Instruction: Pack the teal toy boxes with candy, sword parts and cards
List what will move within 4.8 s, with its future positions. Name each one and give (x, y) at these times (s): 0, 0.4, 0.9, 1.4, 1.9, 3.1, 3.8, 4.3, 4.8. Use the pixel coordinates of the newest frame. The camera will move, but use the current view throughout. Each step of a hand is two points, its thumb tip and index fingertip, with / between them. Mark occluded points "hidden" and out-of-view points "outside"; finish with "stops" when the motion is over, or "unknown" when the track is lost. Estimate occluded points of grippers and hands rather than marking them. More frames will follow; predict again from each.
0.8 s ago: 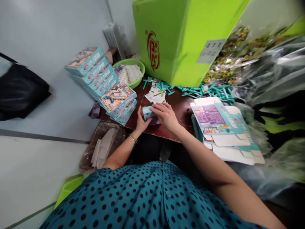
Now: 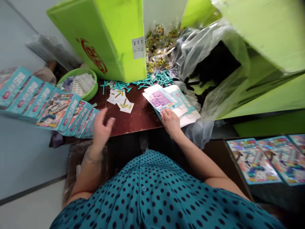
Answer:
teal and purple folding toy carton: (161, 101) (136, 119) (131, 136) (129, 143) (128, 144) (115, 115) (100, 123) (100, 131) (103, 128)
small bunch of white sword cards: (125, 106) (125, 106) (125, 106) (125, 106) (125, 106) (125, 106) (131, 117) stops
left hand: (114, 119)/(108, 109) (133, 124)/(131, 120) (121, 128)/(118, 122) (121, 132)/(125, 129) (117, 133)/(122, 129) (132, 124)/(127, 116) (86, 132)/(87, 129) (87, 140)/(92, 136) (93, 134)/(99, 132)
right hand: (158, 118)/(157, 114) (138, 121)/(142, 108) (136, 125)/(135, 120) (131, 126)/(129, 125) (130, 131)/(127, 130) (134, 105)/(129, 104) (133, 130)/(132, 123) (131, 118)/(132, 118) (134, 105)/(137, 107)

